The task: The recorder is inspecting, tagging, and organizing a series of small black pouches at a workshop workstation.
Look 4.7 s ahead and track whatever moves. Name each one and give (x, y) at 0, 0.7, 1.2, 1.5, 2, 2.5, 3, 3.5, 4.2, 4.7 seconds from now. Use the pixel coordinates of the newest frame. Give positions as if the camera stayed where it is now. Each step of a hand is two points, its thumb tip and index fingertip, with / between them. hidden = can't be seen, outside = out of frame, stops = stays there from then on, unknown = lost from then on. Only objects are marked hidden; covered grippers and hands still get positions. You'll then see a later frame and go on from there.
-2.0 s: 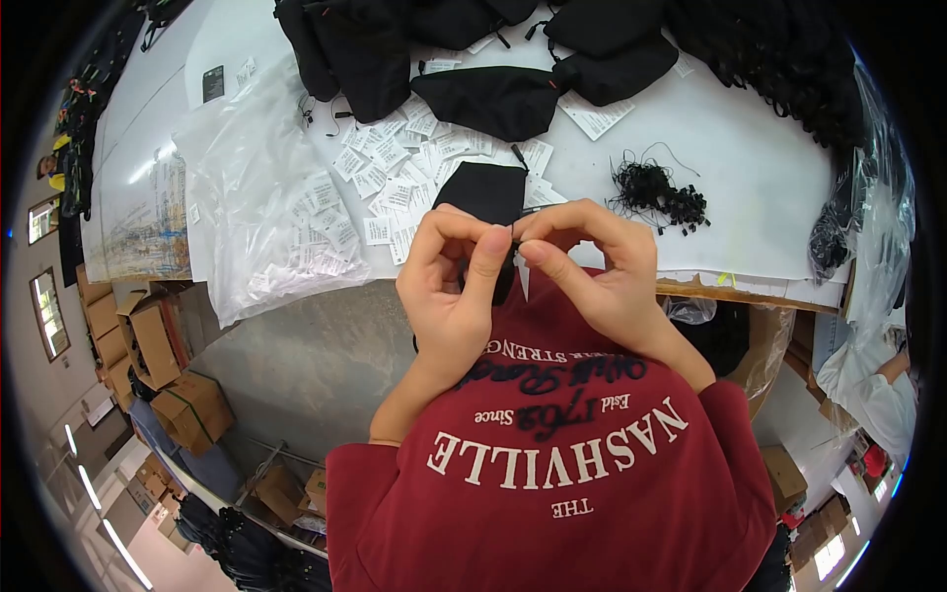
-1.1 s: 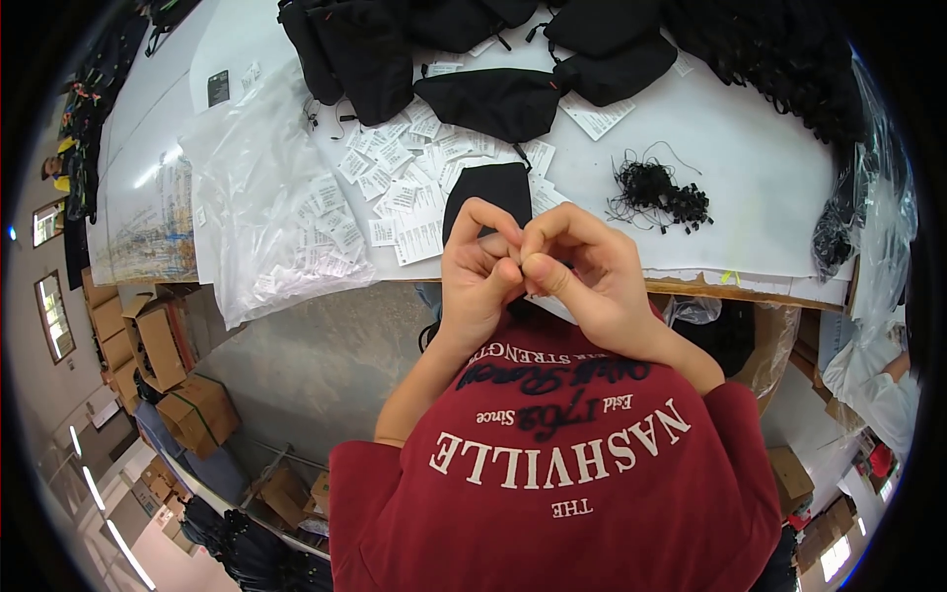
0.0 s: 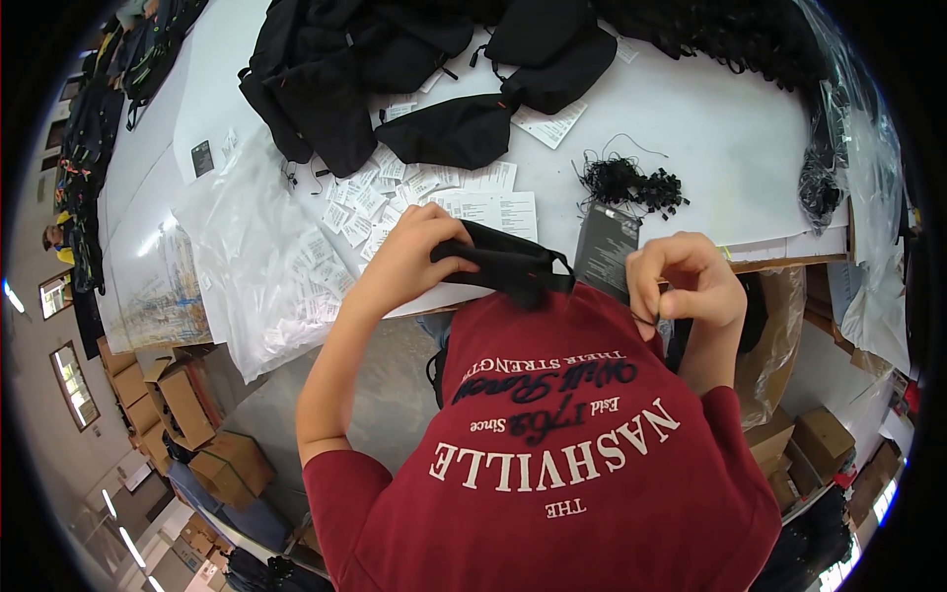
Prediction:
black zip pouch: (500, 262) (498, 277) (483, 303) (431, 316) (476, 317) (489, 323) (471, 280) (524, 283) (496, 233) (464, 202)
black and white hang tag: (607, 249) (606, 247) (559, 265) (607, 243) (689, 160) (546, 217) (576, 138) hidden hidden hidden
left hand: (467, 271)/(465, 248) (472, 281)/(466, 269) (449, 326)/(457, 316) (398, 316)/(400, 311) (437, 334)/(438, 322) (465, 363)/(468, 351) (456, 319)/(451, 303) (508, 288)/(503, 274) (412, 198)/(386, 169) (375, 220)/(336, 189)
right hand: (670, 310)/(655, 305) (661, 330)/(654, 320) (539, 291)/(517, 270) (580, 278)/(563, 229) (675, 174)/(667, 164) (549, 199)/(522, 222) (585, 120)/(579, 144) (549, 294)/(568, 276) (549, 261)/(563, 246) (528, 242)/(534, 224)

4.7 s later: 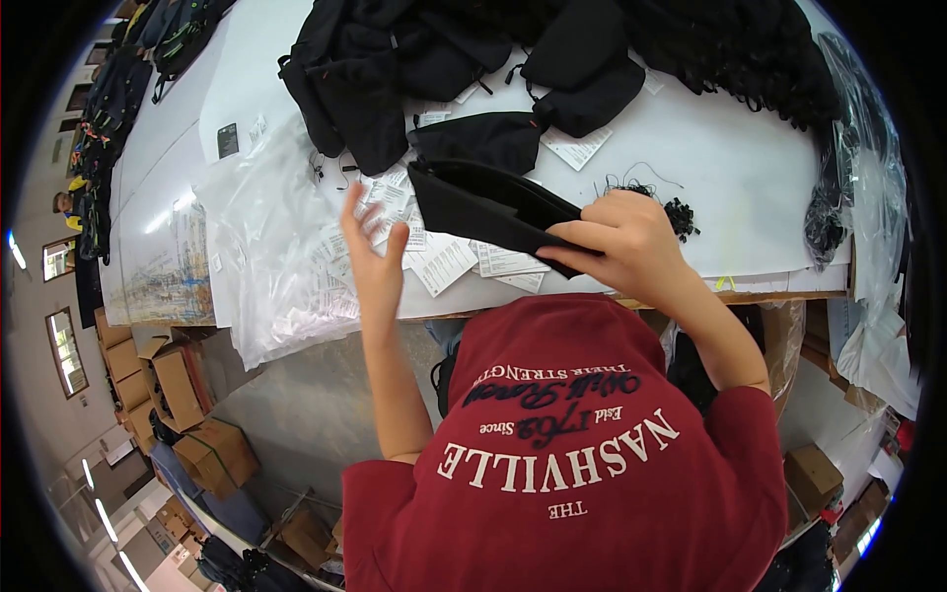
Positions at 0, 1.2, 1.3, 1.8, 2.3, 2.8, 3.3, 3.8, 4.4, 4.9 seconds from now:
black zip pouch: (496, 210) (491, 199) (479, 193) (500, 227) (516, 238) (523, 193) (590, 214) (701, 129) stops
black and white hang tag: hidden hidden hidden hidden hidden hidden hidden (499, 236) (503, 240) (520, 315)
black tag string: hidden hidden hidden hidden hidden hidden hidden hidden (615, 178) (652, 146)
left hand: (404, 218)/(368, 184) (476, 182)/(490, 170) (460, 175)/(477, 163) (503, 218)/(499, 200) (489, 219)/(502, 213) (458, 219)/(414, 172) (487, 242)/(489, 214) (498, 244)/(462, 221) (486, 246)/(472, 245) (500, 312)/(513, 291)
right hand: (552, 255)/(560, 238) (551, 278)/(558, 261) (551, 298)/(553, 280) (604, 174)/(590, 135) (574, 177)/(562, 130) (581, 233)/(573, 161) (641, 215)/(646, 194) (663, 184)/(670, 165) (611, 186)/(615, 179) (659, 153)/(642, 169)

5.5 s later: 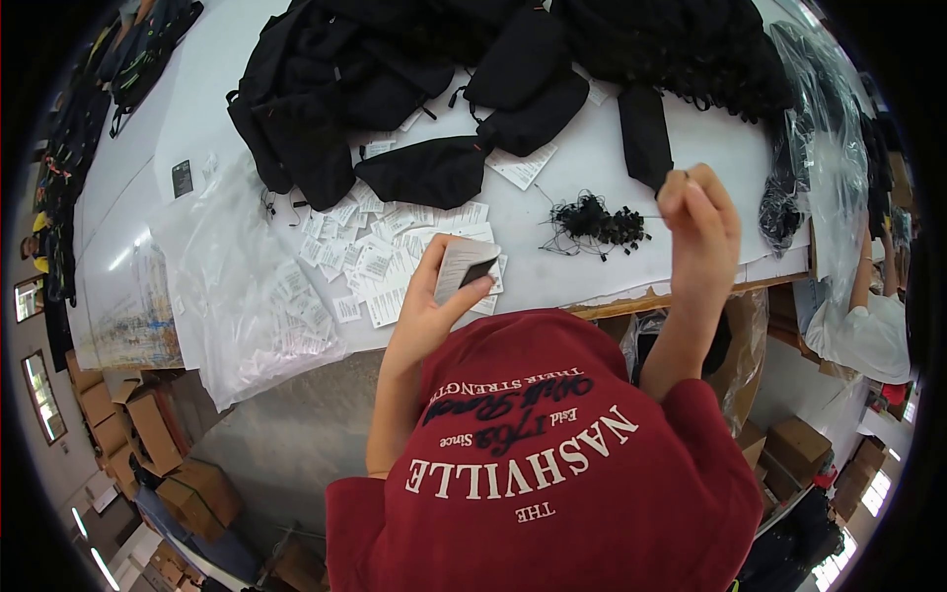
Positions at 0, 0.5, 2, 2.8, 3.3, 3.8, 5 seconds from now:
black zip pouch: (423, 172) (423, 172) (423, 172) (423, 172) (423, 172) (423, 172) (447, 216)
black and white hang tag: (466, 269) (487, 270) (531, 275) (497, 284) (504, 286) (511, 293) (486, 271)
black tag string: (681, 178) (520, 240) (554, 235) (519, 247) (518, 247) (514, 254) (482, 252)
left hand: (490, 286)/(478, 249) (501, 266)/(496, 246) (528, 268)/(528, 255) (500, 261)/(492, 246) (504, 261)/(501, 251) (504, 270)/(501, 263) (449, 264)/(438, 260)
right hand: (678, 170)/(659, 188) (525, 252)/(531, 252) (562, 218)/(559, 232) (529, 258)/(533, 248) (528, 258)/(535, 250) (523, 260)/(527, 247) (494, 252)/(494, 246)

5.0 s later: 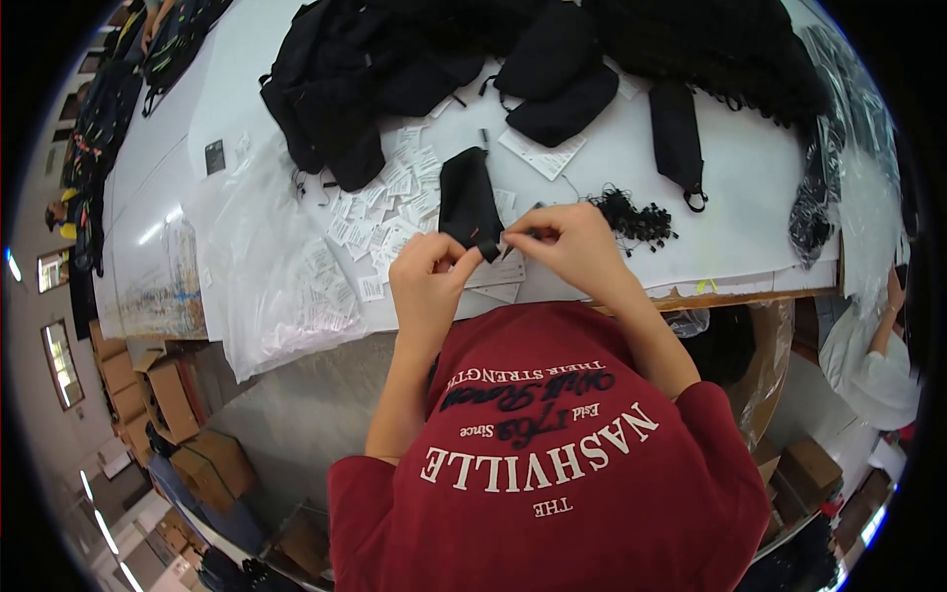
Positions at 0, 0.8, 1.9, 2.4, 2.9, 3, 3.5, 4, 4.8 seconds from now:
black zip pouch: (469, 204) (450, 222) (457, 218) (459, 216) (460, 213) (461, 212) (472, 224) (479, 245) (499, 321)
black and white hang tag: (506, 260) hidden (501, 273) (502, 267) (516, 266) (520, 267) (568, 320) (573, 310) (571, 287)
black tag string: (503, 241) (477, 253) (482, 261) (486, 258) (490, 262) (494, 263) (533, 284) (572, 306) hidden
left hand: (470, 252)/(460, 248) (389, 257)/(391, 254) (470, 264)/(471, 266) (475, 266)/(477, 269) (483, 263)/(476, 259) (487, 264)/(481, 258) (541, 311)/(540, 306) (457, 260)/(466, 246) (500, 368)/(503, 354)
right hand: (515, 242)/(515, 236) (534, 241)/(539, 232) (490, 252)/(493, 253) (490, 247)/(495, 250) (492, 255)/(500, 254) (495, 256)/(501, 257) (500, 225)/(493, 236) (510, 245)/(515, 233) (537, 286)/(509, 280)

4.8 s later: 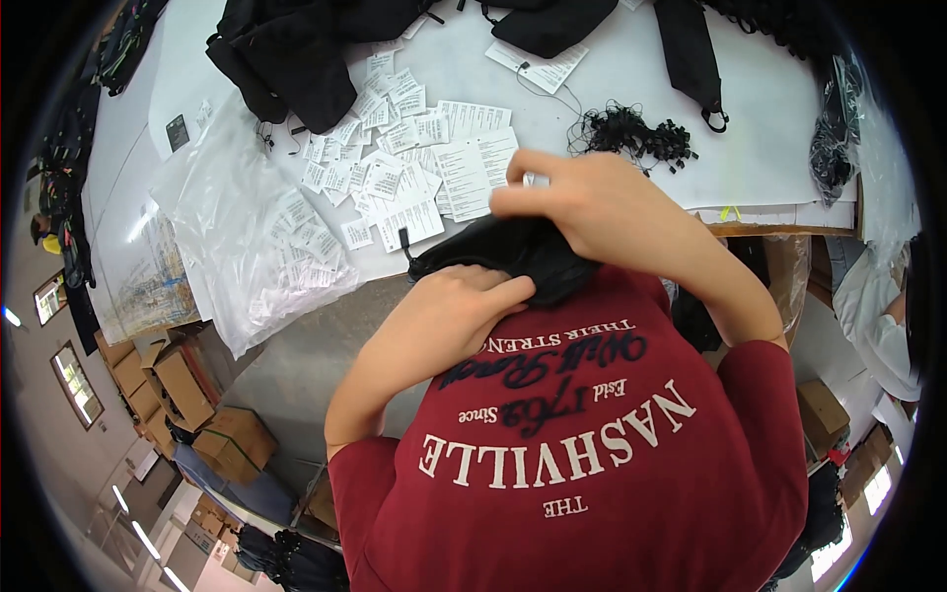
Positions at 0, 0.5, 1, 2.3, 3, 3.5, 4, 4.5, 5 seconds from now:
black zip pouch: (506, 256) (488, 266) (477, 271) (500, 265) (519, 268) (512, 262) (491, 203) (484, 225) (485, 175)
black and white hang tag: (589, 214) (586, 199) (591, 200) (660, 213) (672, 83) (554, 31) (472, 169) hidden hidden
black tag string: hidden hidden hidden (613, 217) (639, 173) (588, 129) hidden hidden hidden
small white label: hidden hidden hidden hidden hidden hidden hidden (374, 123) (455, 133)
left hand: (511, 311)/(514, 294) (492, 312)/(506, 289) (477, 305)/(487, 287) (475, 299)/(496, 273) (491, 316)/(496, 302) (499, 315)/(477, 288) (474, 226)/(472, 204) (398, 126)/(384, 115) (425, 142)/(417, 132)
right hand: (549, 213)/(515, 207) (540, 267)/(539, 252) (533, 283)/(528, 275) (623, 240)/(616, 210) (679, 66)/(661, 81) (563, 13)/(551, 29) (506, 165)/(518, 161) (534, 244)/(540, 226) (539, 195)/(540, 179)

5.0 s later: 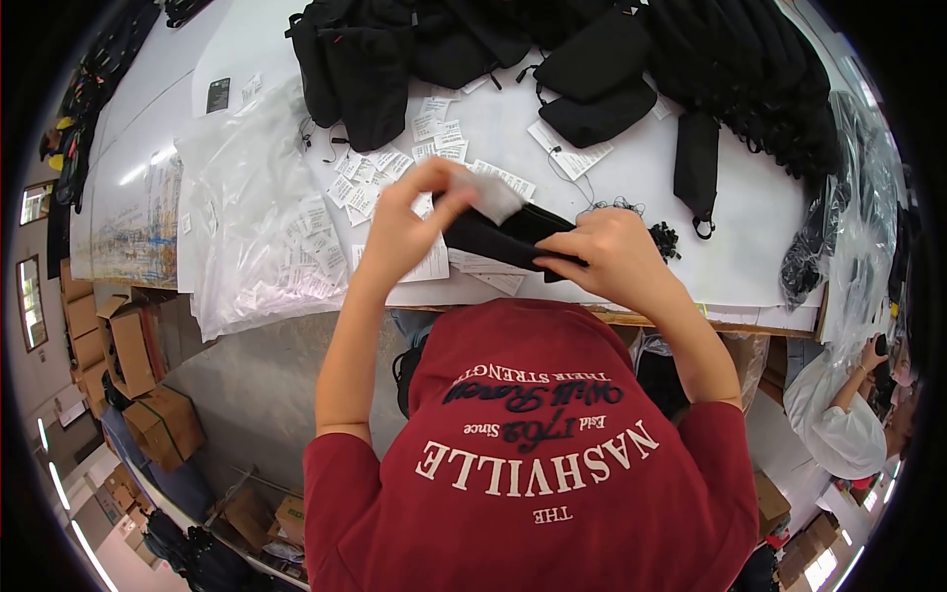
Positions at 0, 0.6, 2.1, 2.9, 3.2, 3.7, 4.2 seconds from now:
black zip pouch: (506, 237) (445, 186) (460, 198) (530, 230) (537, 235) (741, 164) (718, 171)
left hand: (463, 194)/(457, 182) (453, 205)/(457, 180) (423, 88)/(441, 87) (477, 240)/(447, 156) (474, 251)/(481, 207) (439, 250)/(405, 212) (413, 254)/(364, 237)
right hand: (545, 265)/(550, 252) (513, 246)/(519, 223) (488, 285)/(506, 275) (569, 247)/(577, 197) (598, 241)/(588, 204) (724, 211)/(738, 185) (588, 185)/(595, 181)

